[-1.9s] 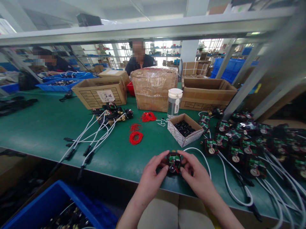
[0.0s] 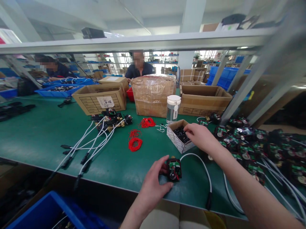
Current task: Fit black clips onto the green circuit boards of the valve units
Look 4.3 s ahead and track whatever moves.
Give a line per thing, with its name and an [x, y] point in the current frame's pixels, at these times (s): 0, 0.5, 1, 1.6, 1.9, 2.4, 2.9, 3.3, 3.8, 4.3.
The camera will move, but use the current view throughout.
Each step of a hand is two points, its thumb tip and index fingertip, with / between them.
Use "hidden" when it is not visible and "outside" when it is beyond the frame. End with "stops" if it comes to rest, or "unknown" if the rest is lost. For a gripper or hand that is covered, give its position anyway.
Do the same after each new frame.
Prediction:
small black clip: hidden hidden [181, 127] [191, 160] [190, 165] [185, 172] [177, 170] stops
left hand: [168, 186]/[169, 157] [171, 182]/[175, 159] stops
right hand: [188, 133]/[184, 133] [177, 136]/[179, 134] [181, 126]/[183, 130] [192, 156]/[187, 154] [192, 162]/[187, 161] [184, 168]/[184, 170] [178, 172]/[178, 174] [176, 170]/[179, 175] [178, 171]/[179, 175] [180, 169]/[179, 169]

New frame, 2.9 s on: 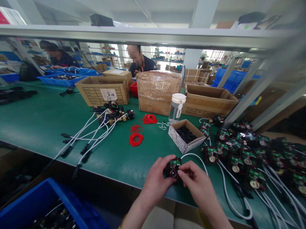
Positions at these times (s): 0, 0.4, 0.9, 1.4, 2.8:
black valve unit with green board and white cable: [174, 169] [174, 168] [174, 168] [173, 168] [294, 191]
left hand: [172, 178]/[176, 158] [172, 178]/[176, 158] [173, 177]/[176, 158] [171, 178]/[175, 158] [282, 197]/[302, 177]
right hand: [179, 171]/[178, 173] [177, 169]/[179, 174] [178, 170]/[179, 174] [181, 168]/[180, 168] outside

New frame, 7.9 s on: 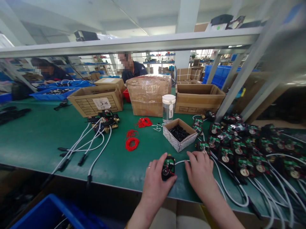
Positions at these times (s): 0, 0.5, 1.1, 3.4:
left hand: [171, 176]/[167, 154] [172, 173]/[169, 153] [174, 175]/[171, 155] [134, 136]/[132, 133]
right hand: [189, 159]/[187, 154] [179, 172]/[176, 174] [178, 174]/[176, 174] unknown

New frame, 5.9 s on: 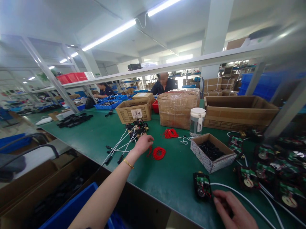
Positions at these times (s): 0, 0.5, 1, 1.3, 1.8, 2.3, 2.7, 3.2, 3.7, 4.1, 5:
thin red rubber band: hidden hidden [157, 149] [158, 143] [172, 152] [177, 146] [168, 140] [169, 148] [165, 149] [166, 152] [187, 171]
thin red rubber band: hidden hidden hidden hidden [172, 164] [176, 155] [178, 156] [176, 153] [174, 149] hidden hidden
left hand: [154, 142]/[153, 141] [159, 150]/[157, 147] [156, 146]/[157, 147] [159, 142]/[158, 142] [174, 145]/[170, 146] [180, 136]/[175, 137] [168, 133]/[165, 134] [168, 138]/[165, 139] [164, 147]/[162, 147] [163, 147]/[161, 148] [179, 160]/[181, 159]
right hand: [216, 198]/[212, 196] [216, 199]/[213, 197] [217, 199]/[214, 198] [218, 200]/[213, 196] [215, 188]/[209, 183] [180, 164]/[176, 161] [182, 152]/[179, 154] [170, 151]/[171, 153] [177, 142]/[178, 145] [178, 159]/[173, 151] [201, 180]/[189, 165]

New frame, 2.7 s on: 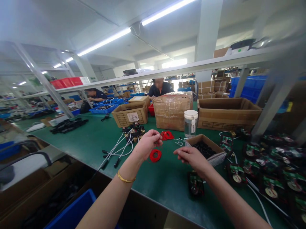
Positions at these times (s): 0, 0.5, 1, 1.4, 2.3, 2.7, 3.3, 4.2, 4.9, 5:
thin red rubber band: [163, 141] [164, 149] [160, 151] [161, 153] [181, 170] [200, 200] [203, 211] [194, 172] stops
thin red rubber band: [173, 157] [171, 154] [169, 151] hidden hidden [168, 157] stops
left hand: [163, 135]/[159, 136] [163, 140]/[159, 141] [159, 149]/[158, 149] [158, 149]/[156, 150] [173, 160]/[175, 159] [193, 206]/[197, 194] [197, 212]/[205, 215] [188, 173]/[192, 173] stops
right hand: [176, 152]/[173, 155] [165, 152]/[166, 154] [171, 143]/[172, 147] [173, 159]/[168, 152] [193, 177]/[182, 165] [211, 216]/[200, 199] [209, 210]/[208, 217] [201, 176]/[198, 174] stops

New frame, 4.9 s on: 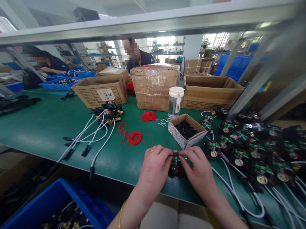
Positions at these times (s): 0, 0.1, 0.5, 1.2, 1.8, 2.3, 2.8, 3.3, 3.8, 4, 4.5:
left hand: [170, 155]/[173, 157] [170, 156]/[173, 157] [168, 159]/[173, 156] [166, 157]/[170, 153] [170, 155]/[173, 155] [170, 155]/[172, 155] [168, 159]/[171, 154] [167, 167]/[171, 154] [168, 171]/[171, 154] [169, 172]/[171, 154] [171, 174]/[173, 155]
right hand: [182, 155]/[179, 155] [182, 155]/[180, 156] [182, 155]/[178, 156] [182, 156]/[177, 156] [185, 154]/[182, 153] [181, 154]/[180, 154] [182, 157]/[179, 154] [185, 165]/[179, 153] [184, 172]/[179, 153] [183, 173]/[179, 153] [181, 173]/[180, 154]

